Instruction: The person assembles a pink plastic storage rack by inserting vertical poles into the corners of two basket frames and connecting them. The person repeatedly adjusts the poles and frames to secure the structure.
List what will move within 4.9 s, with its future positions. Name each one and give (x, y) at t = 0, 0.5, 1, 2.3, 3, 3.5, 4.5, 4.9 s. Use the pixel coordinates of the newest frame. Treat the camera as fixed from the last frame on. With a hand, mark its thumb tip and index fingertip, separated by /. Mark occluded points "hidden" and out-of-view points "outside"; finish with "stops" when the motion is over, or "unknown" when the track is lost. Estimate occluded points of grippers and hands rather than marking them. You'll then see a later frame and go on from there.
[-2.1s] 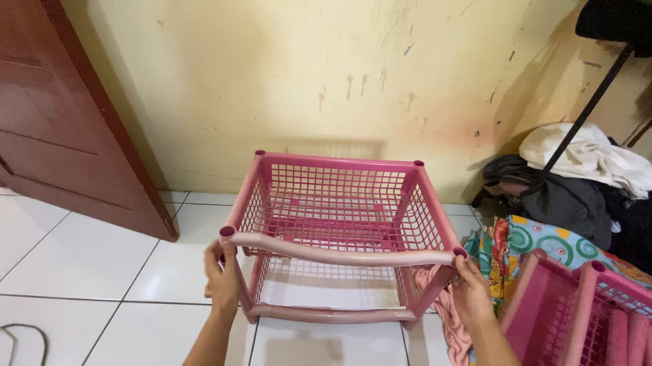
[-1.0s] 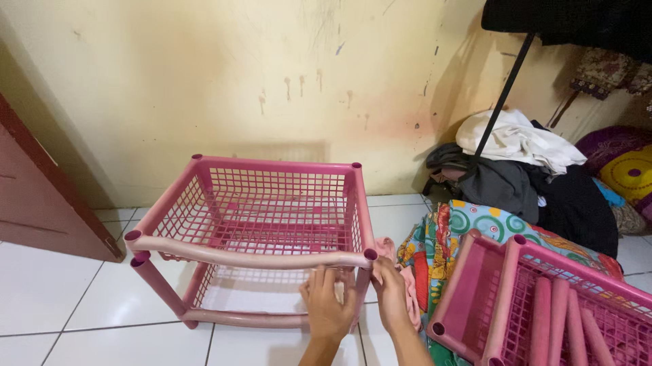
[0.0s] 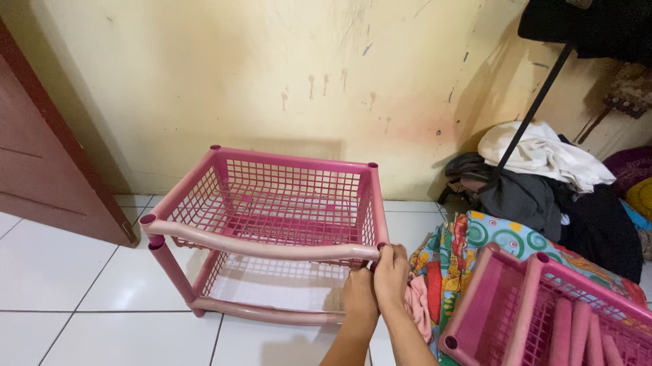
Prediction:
pink lattice basket: (277, 208) (276, 212) (268, 204) (306, 201) (285, 197) (278, 201) (275, 196) (265, 195)
pink basket with white paper liner: (277, 285) (276, 286) (256, 283) (303, 283) (276, 288) (275, 284) (267, 285) (265, 273)
pink plastic pole: (224, 186) (223, 189) (226, 183) (329, 171) (333, 175) (332, 177) (335, 178) (350, 195)
pink plastic pole: (174, 272) (171, 273) (160, 256) hidden hidden hidden hidden (274, 163)
pink plastic pole: (371, 280) (369, 286) (345, 305) (251, 304) (209, 293) (199, 286) (197, 282) (174, 253)
left hand: (379, 282)/(375, 282) (372, 286)/(363, 278) (333, 241)/(337, 244) (270, 240)/(252, 251) (343, 278)/(340, 260) (344, 276)/(333, 277) (294, 266)/(274, 262) (257, 242)/(249, 243)
right hand: (388, 248)/(383, 251) (383, 244)/(376, 246) (364, 246)/(359, 241) (391, 258)/(392, 243) (349, 270)/(356, 256) (333, 273)/(337, 251) (323, 261)/(329, 237) (330, 263)/(338, 226)

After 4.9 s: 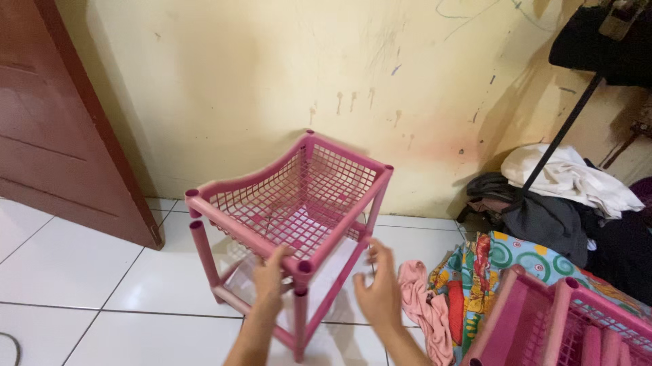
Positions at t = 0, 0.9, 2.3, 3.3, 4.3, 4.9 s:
pink lattice basket: (295, 203) (341, 205) (317, 214) (311, 207) (357, 144) (589, 227)
pink basket with white paper liner: (290, 280) (328, 284) (314, 290) (307, 288) stops
pink plastic pole: (376, 208) (432, 288) (394, 313) (400, 299) (396, 312) (396, 312)
pink plastic pole: (307, 173) (400, 205) (399, 218) (388, 219) stops
pink plastic pole: (205, 254) (263, 198) (264, 191) (252, 202) stops
left hand: (287, 249)/(277, 249) (223, 233)/(221, 238) (314, 240)/(310, 244) (320, 236)/(300, 249) (369, 204)/(336, 196) (572, 278)/(552, 288)
right hand: (360, 274)/(369, 237) (388, 255)/(387, 247) (413, 274)/(408, 269) (420, 270)/(413, 260) (490, 237)/(473, 233) outside

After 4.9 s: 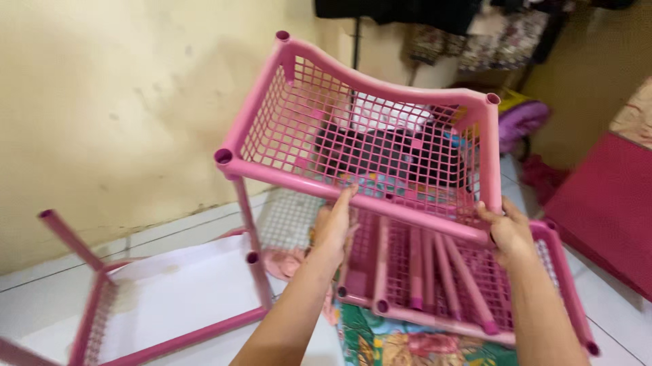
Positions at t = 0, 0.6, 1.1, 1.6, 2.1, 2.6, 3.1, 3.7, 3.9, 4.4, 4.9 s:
pink lattice basket: (372, 142) (429, 218) (436, 238) (438, 244) (442, 251) (425, 213) stops
pink basket with white paper liner: (173, 305) (173, 305) (173, 305) (173, 305) (173, 305) (173, 305) (172, 286) (159, 295) (152, 294) (101, 247) (21, 268)
pink plastic pole: (260, 280) (260, 280) (260, 280) (260, 280) (260, 280) (260, 280) (261, 265) (242, 226) (245, 233) (235, 177) (214, 146)
pink plastic pole: (244, 203) (244, 203) (244, 203) (244, 203) (244, 203) (244, 203) (242, 191) (230, 180) (229, 178) (265, 126) hidden
pink plastic pole: (71, 241) (71, 241) (71, 241) (71, 241) (71, 241) (71, 241) (73, 229) (46, 243) (33, 236) (63, 132) (13, 156)
left hand: (354, 188)/(355, 200) (378, 227)/(376, 237) (381, 242)/(361, 239) (377, 249)/(340, 239) (360, 248)/(333, 228) (212, 236)/(216, 231) (194, 335)/(180, 308) (201, 335)/(197, 325) (190, 331)/(186, 326) (192, 257)/(176, 264) (144, 230)/(145, 254)
right hand: (481, 204)/(490, 195) (527, 268)/(528, 269) (515, 280)/(534, 261) (518, 284)/(568, 262) (524, 267)/(572, 246) (311, 233)/(307, 206) (252, 258)/(259, 254) (229, 221)/(236, 229) (229, 219)/(237, 232) (223, 152)/(230, 169) (196, 158)/(210, 175)

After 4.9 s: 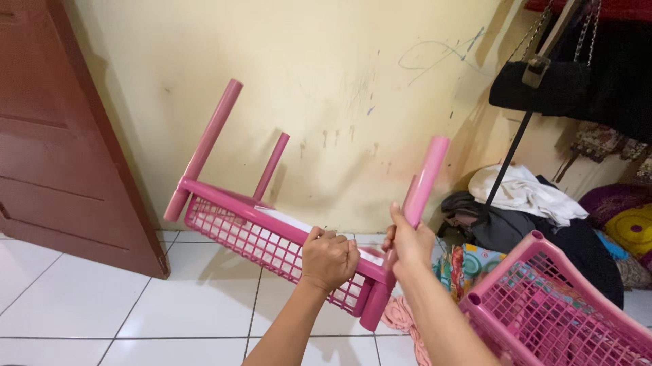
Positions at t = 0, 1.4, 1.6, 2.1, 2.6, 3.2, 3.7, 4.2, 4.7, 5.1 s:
pink basket with white paper liner: (285, 239) (323, 226) (323, 231) (297, 224) (338, 201) (402, 220) (393, 225) (354, 206) (331, 223) (352, 221)
pink plastic pole: (418, 198) (403, 195) (406, 196) (407, 182) (502, 176) (601, 332) outside hidden hidden hidden
pink plastic pole: hidden (462, 186) (460, 186) (427, 171) (514, 153) (557, 184) (546, 187) (510, 156) (481, 170) (483, 166)
pink plastic pole: (271, 167) (321, 128) (319, 136) (280, 133) (340, 88) (393, 122) (383, 123) (349, 96) (338, 107) (290, 126)
left hand: (353, 240)/(345, 256) (347, 253)/(312, 266) (350, 255)/(313, 271) (356, 250)/(305, 282) (414, 253)/(343, 267) (469, 271)/(397, 285) (461, 276)/(392, 290) (387, 250)/(347, 255) (325, 258)/(324, 265) (258, 226)/(301, 233)
right hand: (394, 201)/(398, 215) (388, 215)/(390, 240) (397, 210)/(387, 232) (377, 205)/(377, 230) (496, 192)/(476, 222) outside/(619, 351) outside (518, 241)/(546, 227) (450, 201)/(456, 210) (454, 188)/(455, 205)

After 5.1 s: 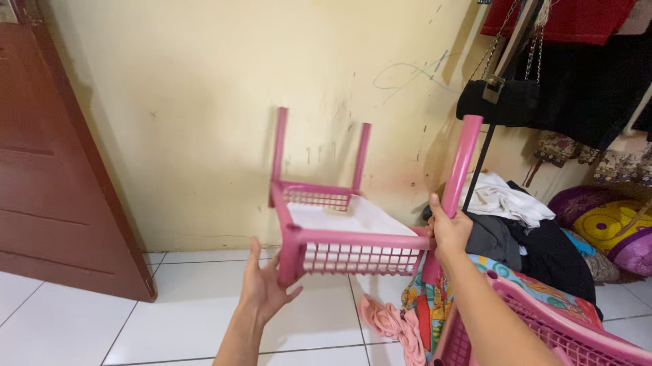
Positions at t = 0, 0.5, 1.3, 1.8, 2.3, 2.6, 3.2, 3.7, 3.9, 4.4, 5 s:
pink basket with white paper liner: (341, 232) (324, 214) (308, 228) (311, 237) (313, 234) (338, 242) (353, 247) (324, 233) (330, 243) (326, 246) (331, 209)
pink plastic pole: (457, 175) (439, 193) (402, 200) (391, 174) (464, 216) (536, 280) outside hidden hidden hidden hidden
pink plastic pole: (279, 144) (404, 143) (387, 141) (421, 156) (404, 144) (423, 151) (444, 164) (443, 135) (467, 142) (477, 148) (485, 172)
left hand: (253, 241)/(293, 246) (337, 225)/(307, 250) (328, 251)/(287, 275) (312, 259)/(273, 271) (321, 263)/(289, 286) (337, 270)/(327, 279) (348, 278)/(345, 284) (287, 272)/(289, 277) (276, 273)/(283, 276) (238, 273)/(251, 274) (299, 268)/(296, 255)
right hand: (432, 197)/(434, 212) (405, 213)/(404, 227) (370, 231)/(388, 245) (378, 193)/(388, 210) (462, 226)/(446, 228) (526, 306)/(535, 307) outside/(562, 364) (433, 213)/(472, 189) (416, 216)/(426, 194) (452, 200)/(458, 199) (445, 208)/(444, 220)

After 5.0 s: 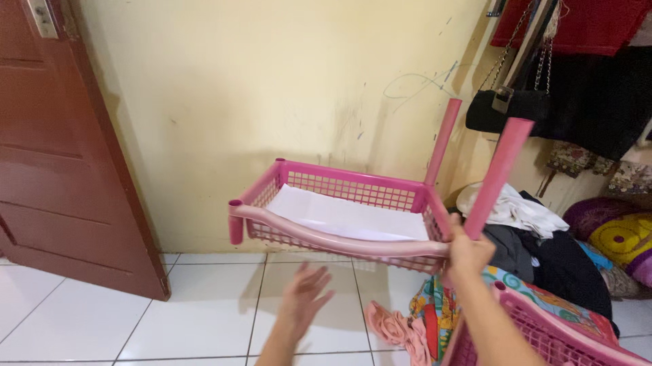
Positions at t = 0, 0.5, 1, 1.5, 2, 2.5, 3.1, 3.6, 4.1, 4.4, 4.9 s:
pink basket with white paper liner: (341, 216) (317, 232) (324, 223) (356, 236) (374, 233) (344, 235) (357, 241) (378, 250) (364, 238) (347, 234) (339, 248)
pink plastic pole: (494, 181) (488, 206) (512, 204) (558, 215) (535, 210) (558, 218) (616, 287) outside outside outside hidden
left hand: (310, 271)/(307, 260) (352, 256)/(319, 268) (343, 254)/(325, 258) (359, 263)/(359, 268) (367, 259)/(369, 267) (374, 264)/(340, 274) (388, 278)/(353, 285) (416, 296)/(380, 295) (391, 277)/(360, 279) (362, 268)/(340, 268) (309, 269)/(318, 277)
right hand: (455, 216)/(454, 228) (437, 233)/(445, 245) (434, 242)/(442, 261) (498, 257)/(472, 285) (492, 257)/(456, 273) (462, 227)/(466, 253) (595, 295)/(576, 308) outside (550, 313)/(559, 304) (493, 231)/(504, 217) (454, 205)/(483, 197)

